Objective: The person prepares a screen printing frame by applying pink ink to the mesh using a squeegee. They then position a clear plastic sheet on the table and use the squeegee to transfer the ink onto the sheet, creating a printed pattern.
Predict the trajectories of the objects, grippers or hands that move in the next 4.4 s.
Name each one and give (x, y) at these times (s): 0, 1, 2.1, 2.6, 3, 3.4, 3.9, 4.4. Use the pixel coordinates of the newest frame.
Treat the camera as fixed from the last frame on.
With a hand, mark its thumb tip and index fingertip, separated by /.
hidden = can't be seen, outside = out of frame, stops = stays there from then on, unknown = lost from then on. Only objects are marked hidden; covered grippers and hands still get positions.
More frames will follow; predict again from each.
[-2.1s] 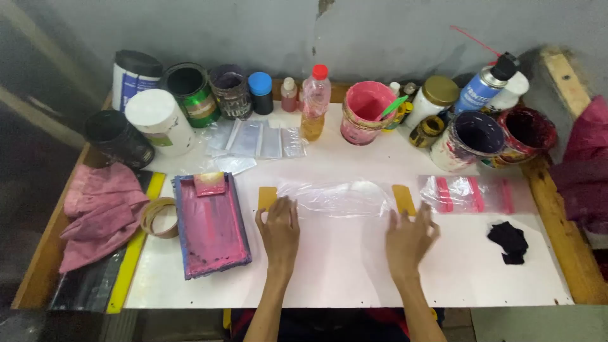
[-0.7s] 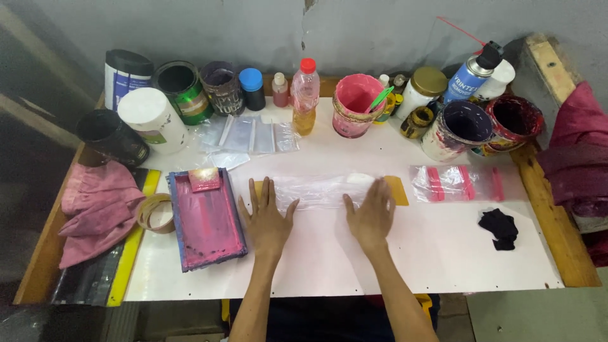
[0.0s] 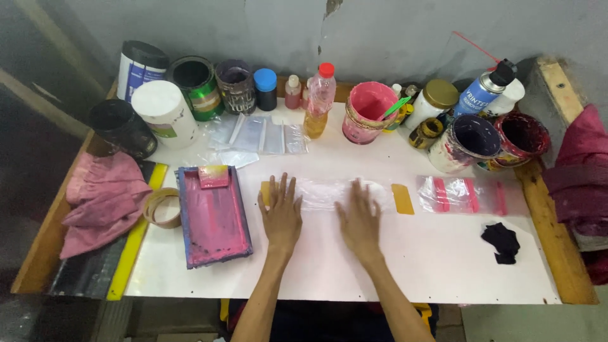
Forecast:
blue screen printing frame with pink mesh: (214, 216) (214, 216) (214, 216) (216, 213) (283, 201) (309, 199) (302, 198) (302, 198)
left hand: (299, 197)/(293, 179) (304, 199)/(285, 180) (200, 203)/(193, 202) (193, 210)/(185, 205) (261, 191)/(260, 185) (285, 190)/(286, 185) (271, 192)/(278, 189) (275, 187)/(278, 187)
right hand: (337, 204)/(352, 185) (381, 198)/(392, 182) (328, 219)/(323, 209) (244, 227)/(243, 221) (300, 224)/(302, 216) (326, 224)/(328, 219) (322, 221)/(323, 213) (323, 217)/(325, 209)

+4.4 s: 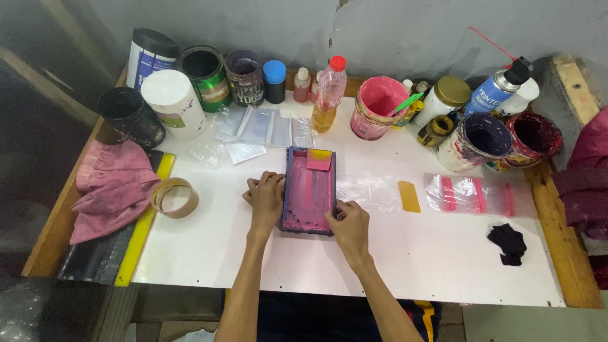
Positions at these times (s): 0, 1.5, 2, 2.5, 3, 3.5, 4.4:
right hand: (329, 212)/(332, 203) (332, 210)/(334, 203) (332, 211)/(335, 202) (334, 208)/(338, 201) (392, 149)/(391, 148) (388, 146)/(405, 136) (320, 157)/(319, 152)

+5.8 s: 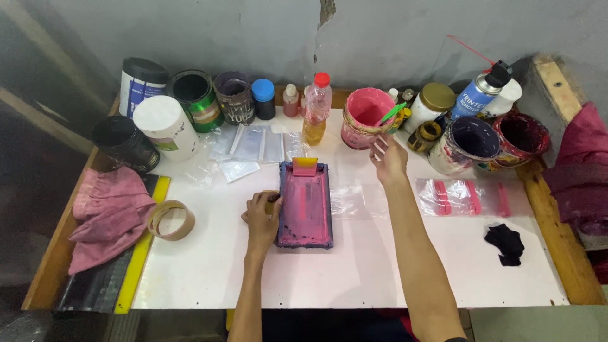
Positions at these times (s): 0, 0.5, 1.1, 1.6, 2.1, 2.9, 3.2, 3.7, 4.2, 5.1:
pink ink cup: (368, 118) (371, 125) (371, 153) (372, 162) (366, 173) (364, 179) (361, 182) (368, 185) stops
green-handled spatula: (391, 114) (391, 114) (391, 114) (397, 191) (401, 204) (400, 206) (403, 206) (409, 207) (417, 204) (415, 206)
left hand: (281, 198)/(279, 195) (273, 194)/(271, 191) (370, 185)/(350, 147) (380, 190)/(346, 131) (368, 192)/(341, 146) (366, 194)/(342, 150) (362, 205)/(340, 155) (368, 201)/(349, 154) (368, 199)/(351, 155) (370, 194)/(351, 152)
right hand: (390, 133)/(382, 133) (383, 141)/(377, 144) (383, 172)/(380, 174) (383, 190)/(382, 177) (390, 207)/(388, 193) (389, 206)/(378, 197) (392, 204)/(385, 198) (396, 207)/(387, 200) (425, 204)/(411, 204) (427, 210)/(411, 203)

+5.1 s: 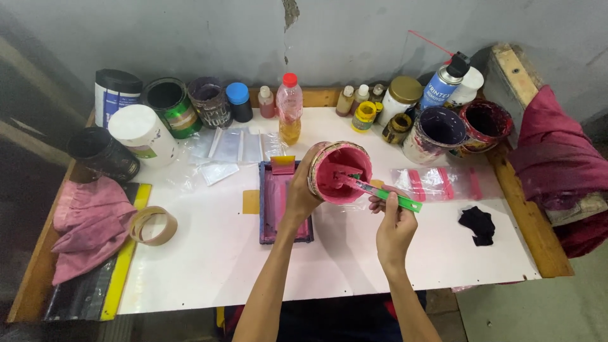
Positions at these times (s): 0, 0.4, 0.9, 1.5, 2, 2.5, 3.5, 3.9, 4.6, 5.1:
pink ink cup: (340, 172) (337, 167) (321, 157) (304, 151) (255, 155) (225, 158) (235, 157) (240, 156) stops
green-handled spatula: (373, 190) (377, 185) (376, 170) (365, 164) (353, 157) (326, 175) (321, 175) (327, 176) (328, 177) (333, 174)
left hand: (344, 185)/(321, 146) (344, 187)/(314, 145) (336, 179)/(301, 136) (322, 172)/(278, 132) (280, 174)/(226, 145) (253, 170)/(190, 150) (262, 170)/(202, 149) (267, 171)/(207, 148) stops
right hand: (394, 195)/(380, 190) (408, 195)/(389, 197) (410, 182)/(392, 185) (399, 172)/(384, 172) (389, 167)/(377, 162) (352, 177)/(343, 173) (346, 176)/(336, 172) (353, 178)/(343, 174) (355, 179)/(345, 175) (361, 177)/(353, 172)

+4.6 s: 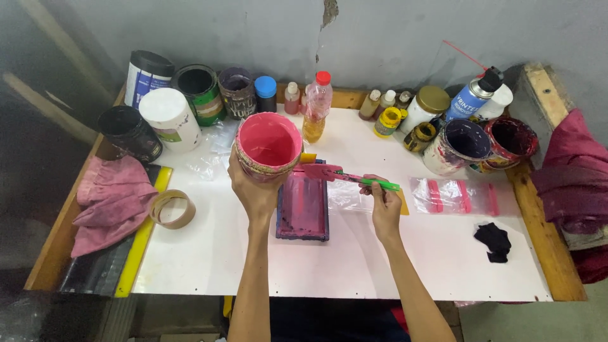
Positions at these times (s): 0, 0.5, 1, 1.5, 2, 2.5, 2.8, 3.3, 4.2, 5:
small yellow squeegee with pink ink: (308, 158) (308, 158) (308, 158) (308, 158) (308, 158) (308, 158) (308, 158) (308, 162) (299, 176) (298, 218)
pink ink cup: (268, 147) (271, 146) (278, 148) (360, 149) (365, 135) (358, 121) stops
green-handled spatula: (348, 178) (353, 175) (380, 161) (393, 116) stops
left hand: (296, 163)/(239, 135) (297, 162)/(241, 135) (303, 166)/(251, 135) (362, 152)/(339, 122) (385, 155)/(346, 128) (383, 138)/(340, 113) (365, 158)/(335, 140) (283, 182)/(283, 176) (284, 190)/(284, 181) (282, 190)/(282, 182)
right hand: (376, 181)/(366, 177) (382, 181)/(374, 175) (416, 175)/(406, 168) (404, 172)/(423, 157) (398, 207)/(404, 192) (379, 207)/(378, 194) (373, 204)/(370, 197) (315, 160)/(312, 151) (307, 174)/(302, 174) (316, 224)/(305, 221)

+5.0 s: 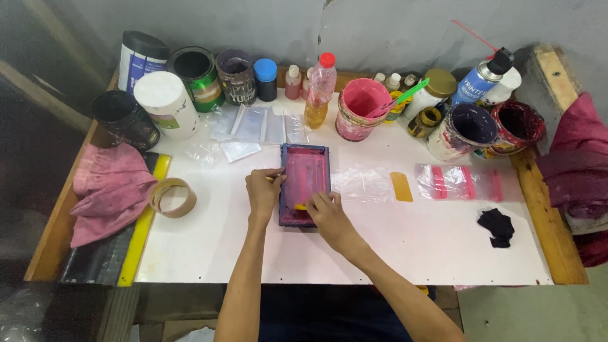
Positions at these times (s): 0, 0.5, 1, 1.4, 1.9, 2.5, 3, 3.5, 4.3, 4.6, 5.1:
small yellow squeegee with pink ink: (302, 207) (308, 186) (301, 154) (300, 158) (301, 201) (304, 186) (304, 155) stops
left hand: (285, 178)/(284, 170) (284, 178)/(283, 171) (284, 178)/(283, 172) (284, 178)/(283, 171) (284, 179)/(282, 173) (282, 177)/(282, 171) (283, 177)/(282, 171) (283, 177)/(284, 171) (275, 181)/(276, 180) (294, 182)/(286, 179) (288, 181)/(287, 186)
right hand: (319, 213)/(309, 210) (323, 185)/(311, 179) (310, 153)/(303, 152) (309, 158)/(302, 157) (312, 200)/(303, 197) (320, 187)/(309, 183) (315, 149)/(306, 152) (312, 147)/(306, 142) (335, 201)/(335, 196) (344, 201)/(337, 189) (346, 201)/(337, 190)

